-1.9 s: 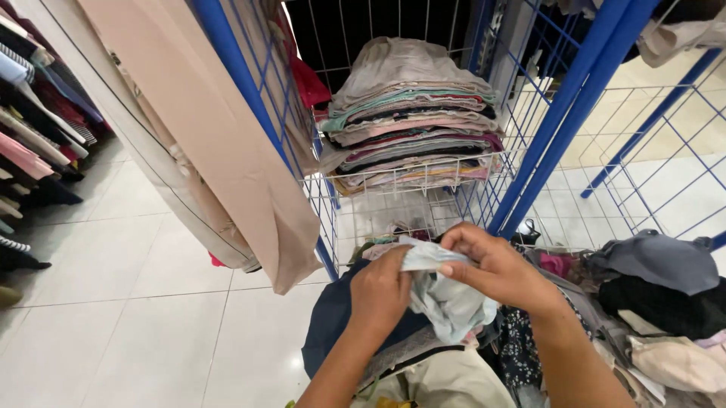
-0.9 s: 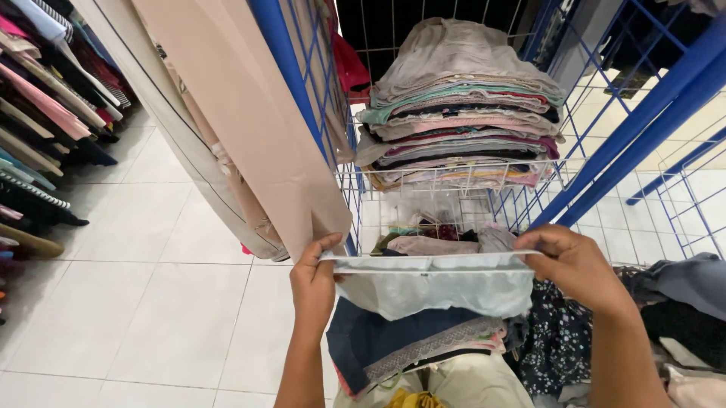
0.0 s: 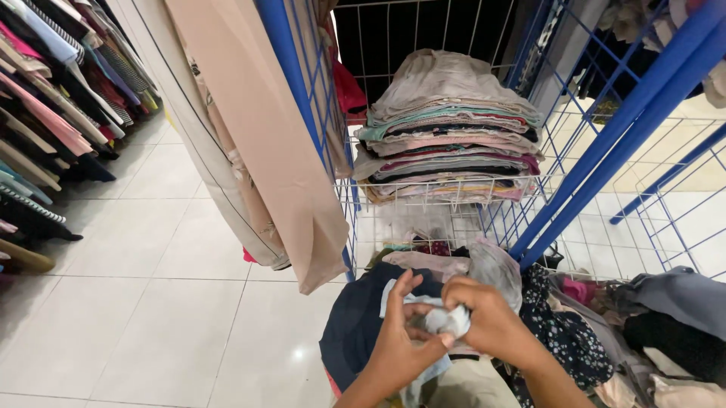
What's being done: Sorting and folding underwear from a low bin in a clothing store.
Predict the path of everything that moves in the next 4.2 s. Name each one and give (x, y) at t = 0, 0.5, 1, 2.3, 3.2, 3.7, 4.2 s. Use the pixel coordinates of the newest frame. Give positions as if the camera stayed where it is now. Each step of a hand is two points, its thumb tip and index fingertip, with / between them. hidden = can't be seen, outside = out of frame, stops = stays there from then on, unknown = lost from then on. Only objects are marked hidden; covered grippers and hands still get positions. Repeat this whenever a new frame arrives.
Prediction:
light blue underwear: (437, 323) (479, 329) (440, 275) (367, 314) (387, 304) stops
pale pink underwear: hidden hidden hidden hidden hidden (466, 302) (451, 283)
pale pink floral underwear: (429, 263) (429, 263) (429, 263) (429, 263) (434, 276) (510, 304) (525, 312)
light grey underwear with pink trim: (495, 267) (495, 267) (495, 267) (495, 267) (495, 267) (508, 258) (493, 271)
left hand: (449, 340)/(407, 275) (469, 367)/(453, 322) (336, 279)/(353, 250) (426, 356)/(427, 320) (431, 365)/(426, 314) (429, 362)/(424, 310) (426, 358)/(421, 310)
right hand: (445, 328)/(448, 310) (486, 321)/(507, 317) (501, 251)/(510, 249) (426, 323)/(432, 297) (457, 312)/(462, 311) (551, 312)/(556, 309) (443, 304)/(443, 299)

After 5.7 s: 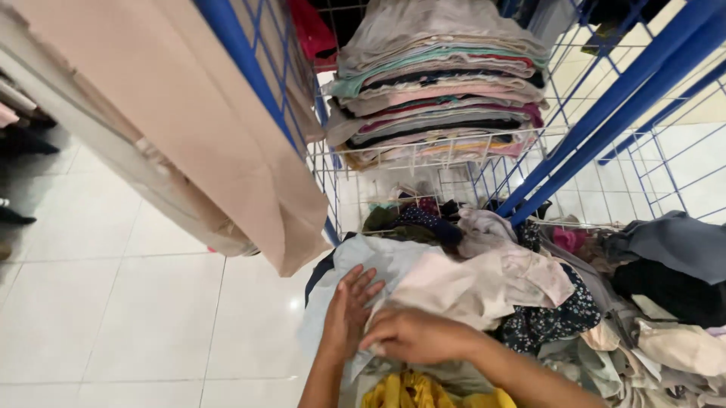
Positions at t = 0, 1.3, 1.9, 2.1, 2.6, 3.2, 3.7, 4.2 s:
pale pink underwear: (454, 289) (402, 376) (359, 291) (352, 306) (362, 323) (339, 313) stops
cream underwear: hidden (448, 367) (448, 367) (448, 367) (448, 367) (461, 358) (432, 325) (387, 314)
left hand: (339, 286)/(362, 269) (338, 326)/(345, 312) (254, 288)/(261, 274) (297, 353)/(302, 339) (309, 378)/(319, 373) (384, 341)/(382, 325) (414, 347)/(388, 300) (354, 309)/(359, 297)
right hand: (379, 355)/(365, 351) (481, 345)/(476, 327) (485, 205)/(480, 197) (473, 274)/(460, 263) (473, 315)/(458, 296) (495, 348)/(501, 338) (470, 303)/(461, 289) (435, 307)/(441, 276)

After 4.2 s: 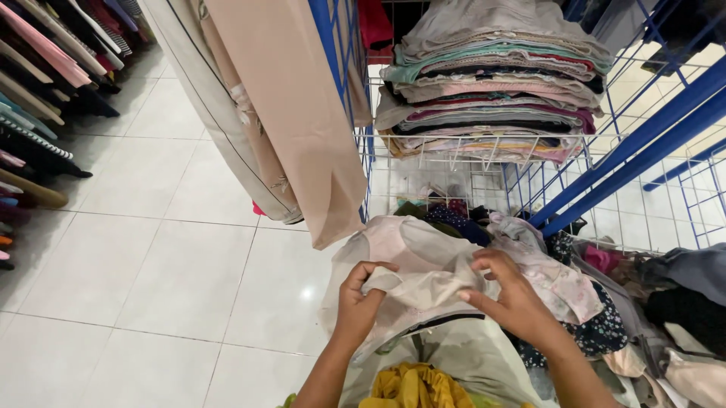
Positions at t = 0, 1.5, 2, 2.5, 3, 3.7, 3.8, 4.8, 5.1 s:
cream underwear: (425, 286) (408, 231) (402, 280) (400, 253) (400, 291) (397, 274) stops
navy polka-dot underwear: (456, 222) (456, 222) (456, 222) (456, 222) (456, 222) (456, 222) (453, 216) (477, 229) (528, 230)
left hand: (384, 285)/(391, 273) (305, 264)/(306, 257) (342, 358)/(348, 339) (304, 281)/(307, 265) (317, 363)/(323, 352) (444, 315)/(449, 281) (444, 317)/(445, 280) (439, 321)/(441, 283) (440, 314)/(438, 277)
right hand: (465, 295)/(474, 267) (496, 218)/(506, 217) (494, 298)/(482, 282) (494, 235)/(487, 225) (507, 311)/(488, 289) (466, 252)/(474, 231) (465, 254)/(472, 243) (489, 242)/(481, 237) (547, 235)/(521, 223)

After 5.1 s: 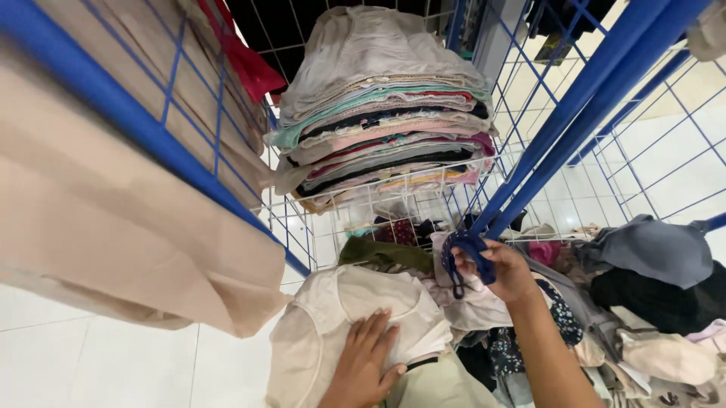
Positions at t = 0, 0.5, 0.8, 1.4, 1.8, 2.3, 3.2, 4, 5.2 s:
navy polka-dot underwear: (467, 258) (342, 348) (388, 403) (383, 400) (344, 326) (364, 360) (364, 340) stops
olive green underwear: (386, 255) (386, 255) (386, 255) (386, 255) (386, 255) (386, 255) (389, 254) (434, 249) (365, 289)
left hand: (404, 367)/(394, 326) (353, 356)/(350, 338) outside/(371, 391) outside (286, 397)/(285, 375) outside (411, 379)/(397, 333) (402, 357)/(379, 312) (333, 310)/(331, 305)
right hand: (489, 255)/(463, 246) outside (382, 360)/(382, 343) (409, 369)/(406, 356) (418, 314)/(402, 313) (425, 367)/(415, 350) (421, 267)/(435, 247) (432, 232)/(433, 231) (389, 307)/(396, 279)

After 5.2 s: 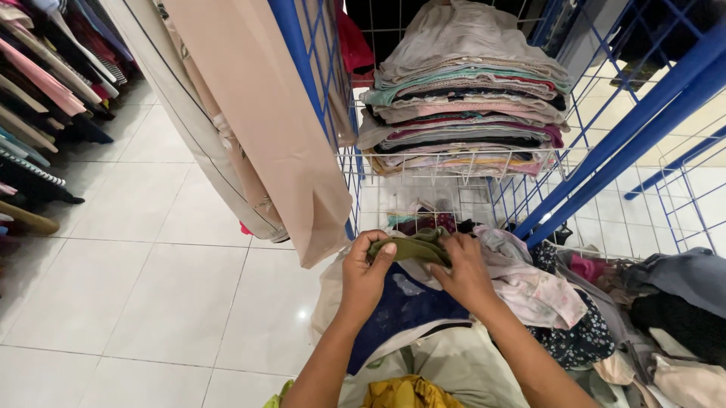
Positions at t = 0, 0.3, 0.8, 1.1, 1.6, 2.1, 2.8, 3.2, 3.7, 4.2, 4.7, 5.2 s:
olive green underwear: (411, 248) (397, 221) (370, 283) (360, 268) (377, 232) (387, 295) (374, 288) stops
mauve underwear with a cartoon print: hidden hidden hidden hidden hidden hidden (451, 274) (450, 290) (475, 281) (544, 236) (455, 263) (419, 321)
left hand: (392, 245)/(389, 243) (345, 236)/(339, 231) (342, 247)/(333, 244) (295, 261)/(283, 262) (282, 272)/(279, 269) (316, 369)/(325, 358) (417, 339)/(412, 299) (416, 338)/(408, 301) (415, 332)/(409, 289) (419, 319)/(411, 283) (414, 297)/(398, 262) (403, 322)/(387, 306)
right hand: (431, 266)/(444, 241) (470, 229)/(473, 223) (369, 312)/(380, 265) (427, 276)/(413, 262) (473, 235)/(446, 210) (477, 311)/(449, 284) (461, 277)/(461, 272) (439, 272)/(436, 259) (497, 274)/(495, 269) (585, 207)/(572, 210) (503, 181)/(491, 186) (404, 291)/(397, 272)

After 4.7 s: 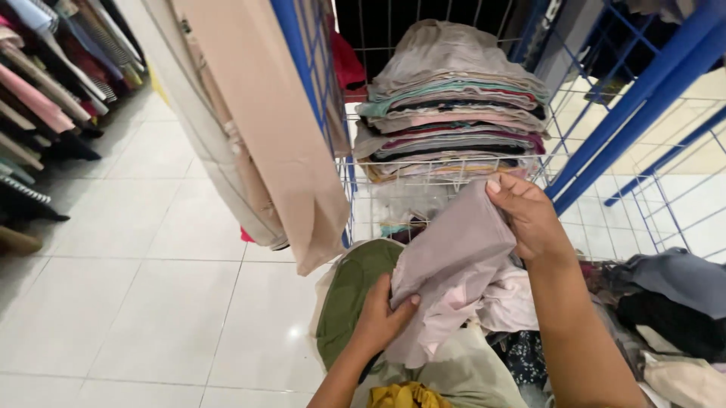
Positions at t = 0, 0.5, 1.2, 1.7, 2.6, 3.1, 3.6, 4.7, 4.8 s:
mauve underwear with a cartoon print: (451, 263) (418, 322) (391, 244) (383, 289) (385, 282) stops
pale pink floral underwear: (508, 297) (508, 297) (508, 297) (508, 297) (508, 297) (508, 297) (514, 267) (483, 296) (488, 291)
pink garment with grey trim: hidden hidden hidden hidden (473, 282) (488, 301) (530, 300) (570, 306) (570, 306)
left hand: (414, 297)/(397, 265) (404, 323)/(387, 309) (338, 264)/(330, 251) (344, 363)/(353, 343) (431, 328)/(430, 283) (427, 329)/(425, 284) stops
right hand: (493, 183)/(483, 188) (404, 293)/(396, 274) (456, 220)/(444, 206) (456, 315)/(440, 301) (474, 284)/(481, 269) (505, 289)/(504, 290) (573, 291)/(574, 286) (488, 260)/(490, 246) (500, 258)/(505, 249)

